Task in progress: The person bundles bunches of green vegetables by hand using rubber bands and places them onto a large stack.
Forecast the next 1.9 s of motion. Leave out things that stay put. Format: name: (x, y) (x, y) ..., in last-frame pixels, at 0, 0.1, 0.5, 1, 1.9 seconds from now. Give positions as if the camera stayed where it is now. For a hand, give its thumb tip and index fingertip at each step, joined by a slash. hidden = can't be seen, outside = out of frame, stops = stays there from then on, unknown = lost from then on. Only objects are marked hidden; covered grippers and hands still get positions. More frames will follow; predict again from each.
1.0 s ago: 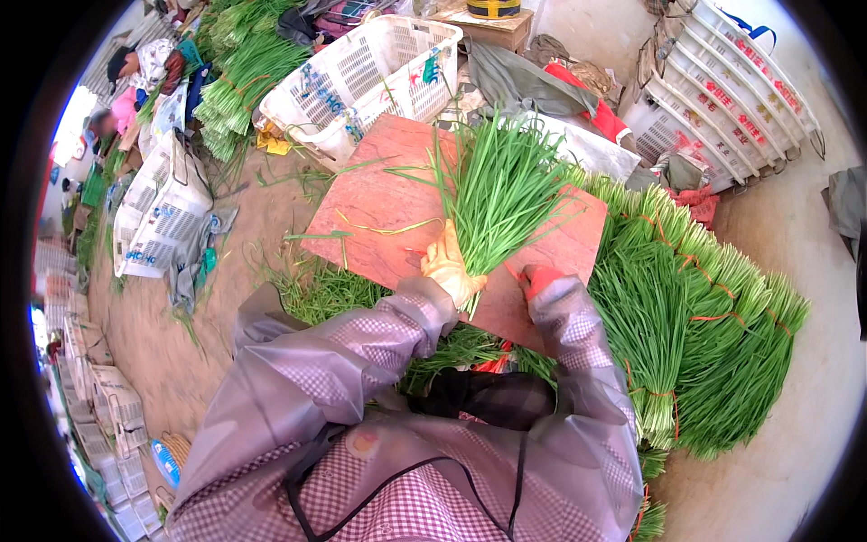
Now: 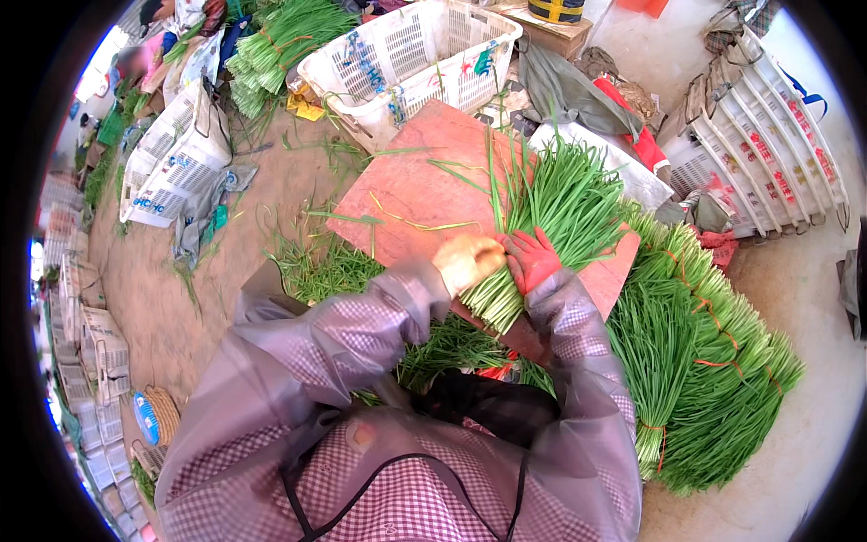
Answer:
bunch of long green vegetables: (545, 233) (537, 231) (541, 229) (538, 227) (532, 249)
left hand: (501, 270)/(497, 245) (480, 236)/(486, 222) (458, 176)/(461, 171) (442, 205)/(452, 195) (335, 261)/(344, 238)
right hand: (508, 259)/(499, 238) (504, 258)/(496, 240) (505, 259)/(499, 245) (504, 256)/(496, 243) (562, 220)/(560, 199)

